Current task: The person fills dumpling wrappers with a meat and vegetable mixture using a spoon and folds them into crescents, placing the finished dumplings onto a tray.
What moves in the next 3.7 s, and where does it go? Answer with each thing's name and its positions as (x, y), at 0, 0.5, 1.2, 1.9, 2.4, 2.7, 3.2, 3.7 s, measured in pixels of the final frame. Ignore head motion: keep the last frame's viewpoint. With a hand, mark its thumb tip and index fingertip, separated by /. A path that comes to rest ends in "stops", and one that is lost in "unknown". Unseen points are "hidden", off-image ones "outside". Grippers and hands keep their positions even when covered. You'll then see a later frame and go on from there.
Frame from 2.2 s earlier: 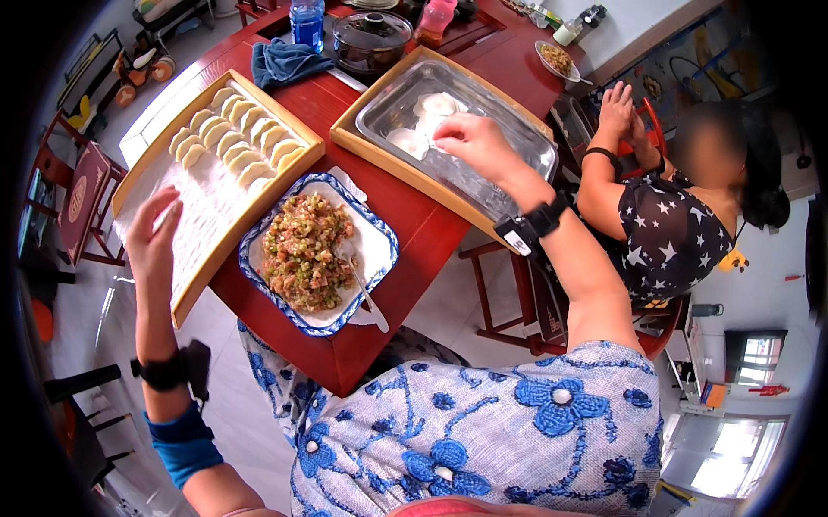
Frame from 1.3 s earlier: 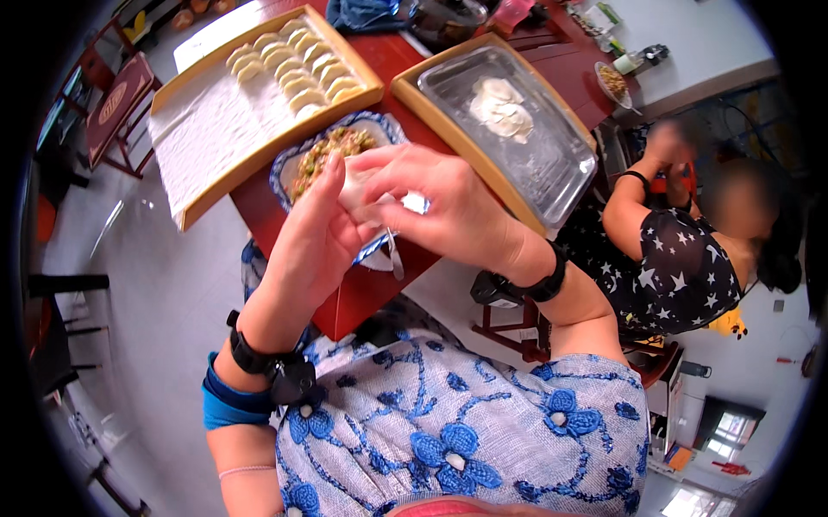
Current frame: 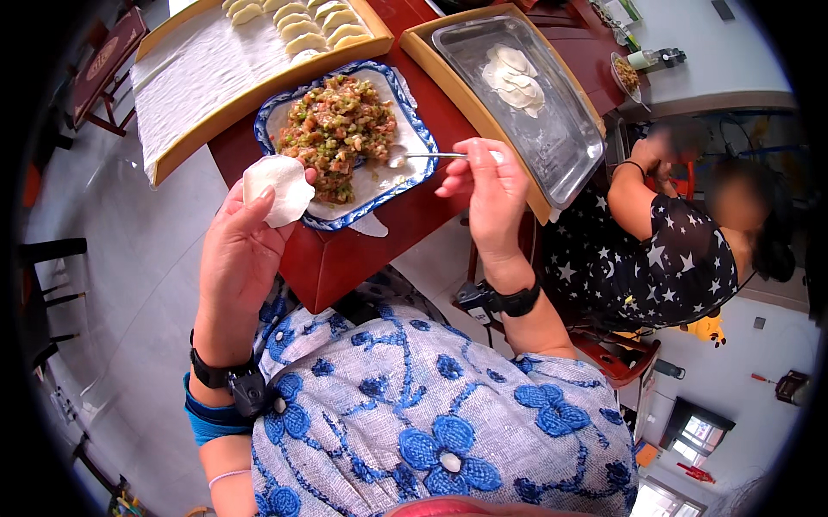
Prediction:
metal spoon: (442, 155) (423, 150) (404, 162) (375, 138) (354, 172) (381, 157) (441, 136) (438, 149)
round white dumpling wrapper: (278, 190) (275, 178) (281, 168) (316, 146) (308, 146) (313, 151) (294, 151) (295, 150)
left hand: (266, 184)/(282, 157) (247, 172)/(273, 150) (247, 161)/(274, 142) (272, 131)/(309, 114) (266, 139)/(302, 118) (272, 140)/(311, 123) (255, 141)/(295, 125) (255, 140)/(294, 124)
right hand: (480, 144)/(460, 147) (481, 146)/(456, 146) (451, 148)/(430, 153) (424, 174)/(415, 157) (371, 218)/(363, 199) (430, 179)/(416, 165) (475, 132)/(461, 133) (486, 132)/(465, 140)

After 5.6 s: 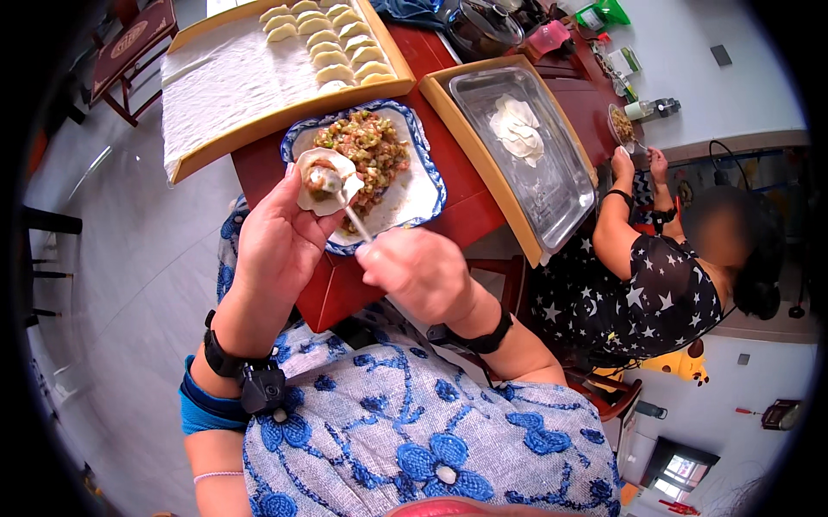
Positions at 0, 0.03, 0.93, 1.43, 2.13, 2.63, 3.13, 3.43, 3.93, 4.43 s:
metal spoon: (354, 220) (348, 220) (448, 193) (401, 227) (397, 221) (397, 221) (397, 221) (397, 221) hidden hidden
round white dumpling wrapper: (325, 181) (324, 180) (310, 180) (321, 183) (352, 201) (327, 192) (332, 190) (343, 201) (353, 213) (363, 220)
left hand: (288, 166)/(324, 155) (287, 167)/(323, 155) (269, 164)/(309, 154) (280, 162)/(325, 155) (317, 175)/(352, 169) (292, 170)/(330, 162) (295, 166)/(335, 159) (304, 170)/(345, 167) (313, 161)/(358, 169) (347, 170)/(383, 190)
right hand: (374, 264)/(372, 248) (369, 266)/(366, 251) (444, 227)/(451, 211) (389, 258)/(404, 216) (395, 205)/(396, 194) (420, 172)/(426, 165) (403, 193)/(408, 172) (370, 233)/(370, 225) (370, 241)/(381, 235) (370, 240)/(378, 223)

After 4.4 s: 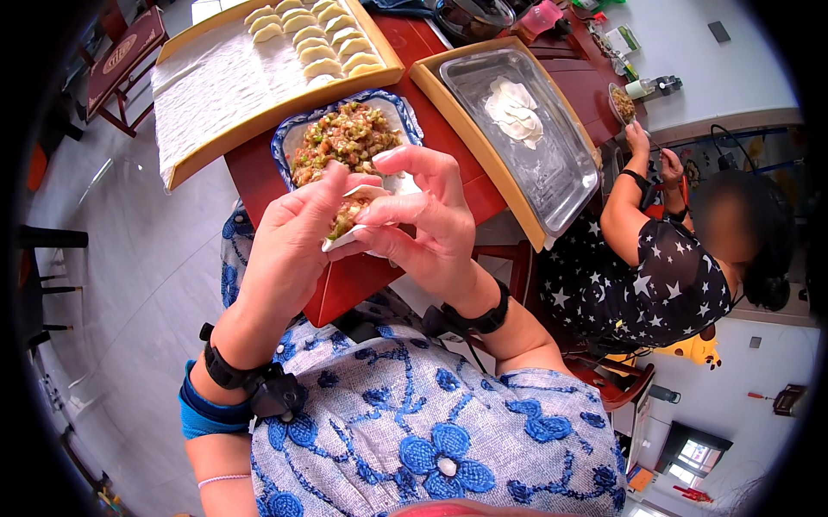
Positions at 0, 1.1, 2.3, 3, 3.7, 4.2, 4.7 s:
round white dumpling wrapper: (351, 216) (339, 184) (341, 196) (365, 213) (347, 198) (352, 201) (358, 184)
left hand: (330, 167)/(372, 183) (349, 221)/(325, 168) (356, 216)/(345, 138) (337, 231)/(364, 150) (386, 238)/(340, 96) (338, 191)/(352, 170) (370, 213)/(346, 126)
right hand: (359, 235)/(365, 218) (366, 173)/(366, 158) (353, 219)/(364, 184) (333, 229)/(330, 202) (428, 134)/(318, 147) (432, 128)/(323, 130) (440, 122)/(333, 125)

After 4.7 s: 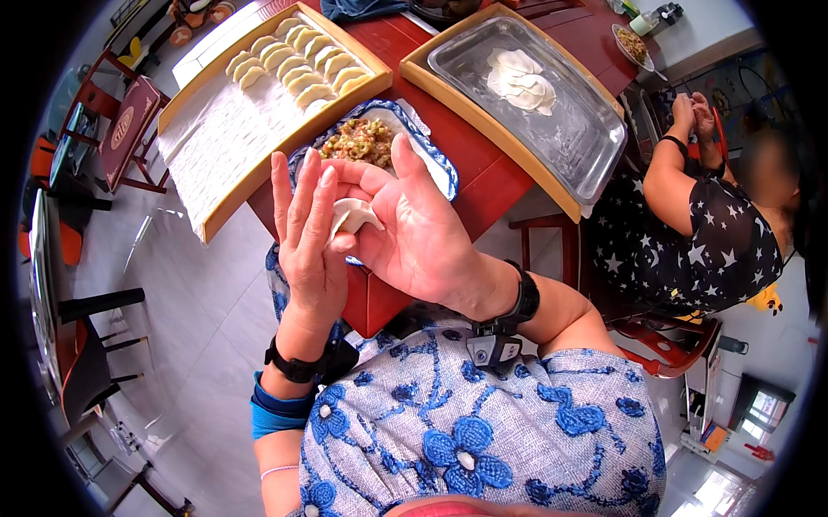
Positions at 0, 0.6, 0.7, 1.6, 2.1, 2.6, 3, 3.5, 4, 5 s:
metal spoon: hidden (406, 222) (406, 222) (406, 222) (406, 222) (406, 222) (406, 222) (410, 208) (429, 185) (436, 179)
round white dumpling wrapper: (353, 217) (254, 130) (242, 99) (260, 87) stops
round white dumpling wrapper: hidden hidden hidden hidden (509, 66) (482, 49) (315, 206) (291, 236) (301, 237) (305, 231)
left hand: (371, 242)/(328, 165) (248, 122)/(248, 109) (240, 93)/(241, 85) (256, 91)/(249, 86) (238, 201)/(240, 184) (288, 207)/(307, 188) (295, 191)/(313, 163) (273, 229)/(285, 209) (284, 229)/(297, 210) (285, 227)/(300, 202)
right hand: (418, 133)/(318, 165) (518, 124)/(466, 105) (522, 130)/(493, 117) (498, 122)/(488, 121) (518, 68)/(519, 67) (504, 47)/(496, 46) (390, 184)/(376, 164) (425, 237)/(408, 223) (467, 180)/(454, 173) (464, 169)/(450, 170)

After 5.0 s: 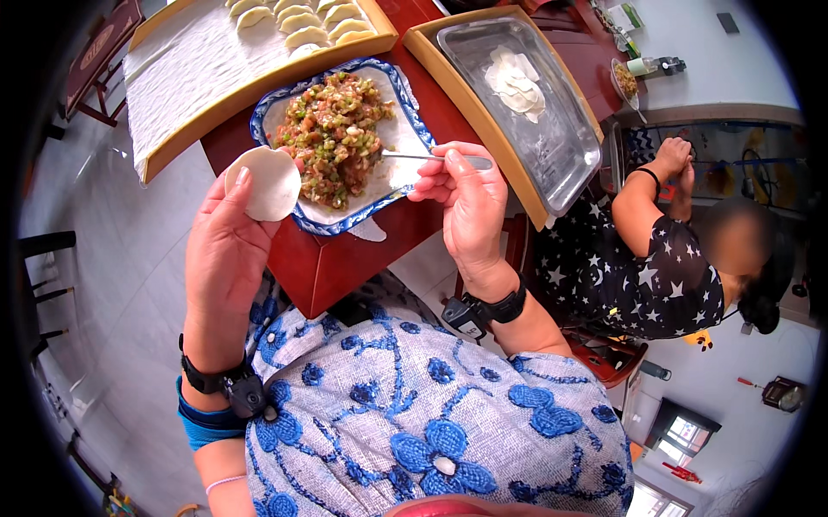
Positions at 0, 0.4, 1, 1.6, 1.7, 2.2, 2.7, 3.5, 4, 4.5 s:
metal spoon: (420, 156) (436, 149) (386, 169) (421, 158) (422, 156) (436, 159) (448, 142) (351, 199) (381, 171) (411, 144)
round white dumpling wrapper: (264, 184) (276, 174) (284, 181) (290, 179) (287, 179) (294, 160) (301, 162) (313, 157) (310, 160) (305, 165)
left hand: (243, 174)/(264, 149) (244, 161)/(269, 137) (254, 167)/(279, 143) (259, 165)/(282, 142) (258, 163)/(283, 141) (266, 144)/(296, 125) (279, 146)/(305, 128) (267, 141)/(312, 124) stops
right hand: (457, 152)/(440, 150) (482, 146)/(462, 143) (416, 199)/(403, 186) (459, 147)/(444, 150) (463, 147)/(446, 149) (477, 147)/(461, 150) (498, 137)/(480, 138) (371, 242)/(369, 236) (439, 174)/(417, 169) (457, 162)/(439, 151)

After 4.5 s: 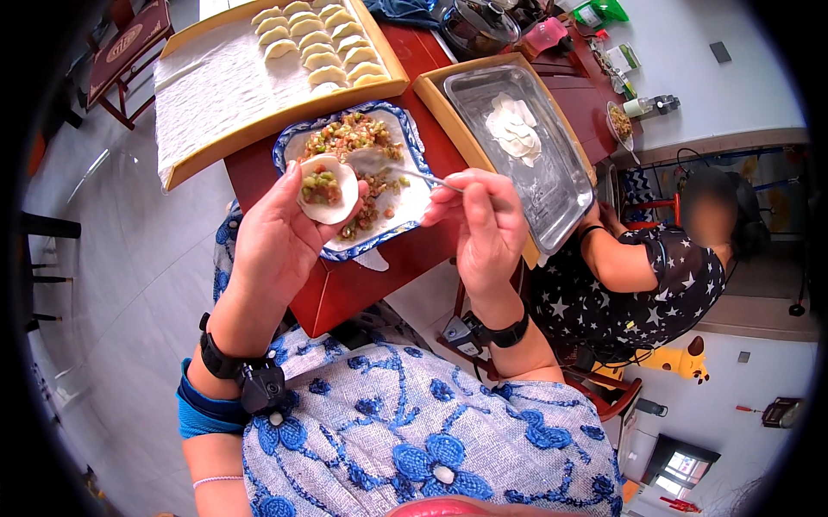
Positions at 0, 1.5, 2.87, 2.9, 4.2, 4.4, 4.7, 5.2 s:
metal spoon: (420, 176) hidden (405, 220) stops
round white dumpling wrapper: (325, 189) (346, 239) (365, 206) (366, 207) (365, 205) (314, 124) (284, 61) (288, 60)
left hand: (291, 161)/(333, 156) (283, 161)/(360, 164) (356, 232)/(359, 135) (356, 231)/(363, 137) (349, 191)/(366, 175) (312, 101)/(318, 97) (287, 57)/(287, 59) (277, 67)/(278, 65)
right hand: (461, 191)/(444, 183) (363, 228)/(369, 208) (344, 234)/(328, 167) (344, 236)/(329, 174) (429, 142)/(341, 140) (476, 148)/(403, 135) (497, 172)/(463, 164) (531, 149)/(511, 147)

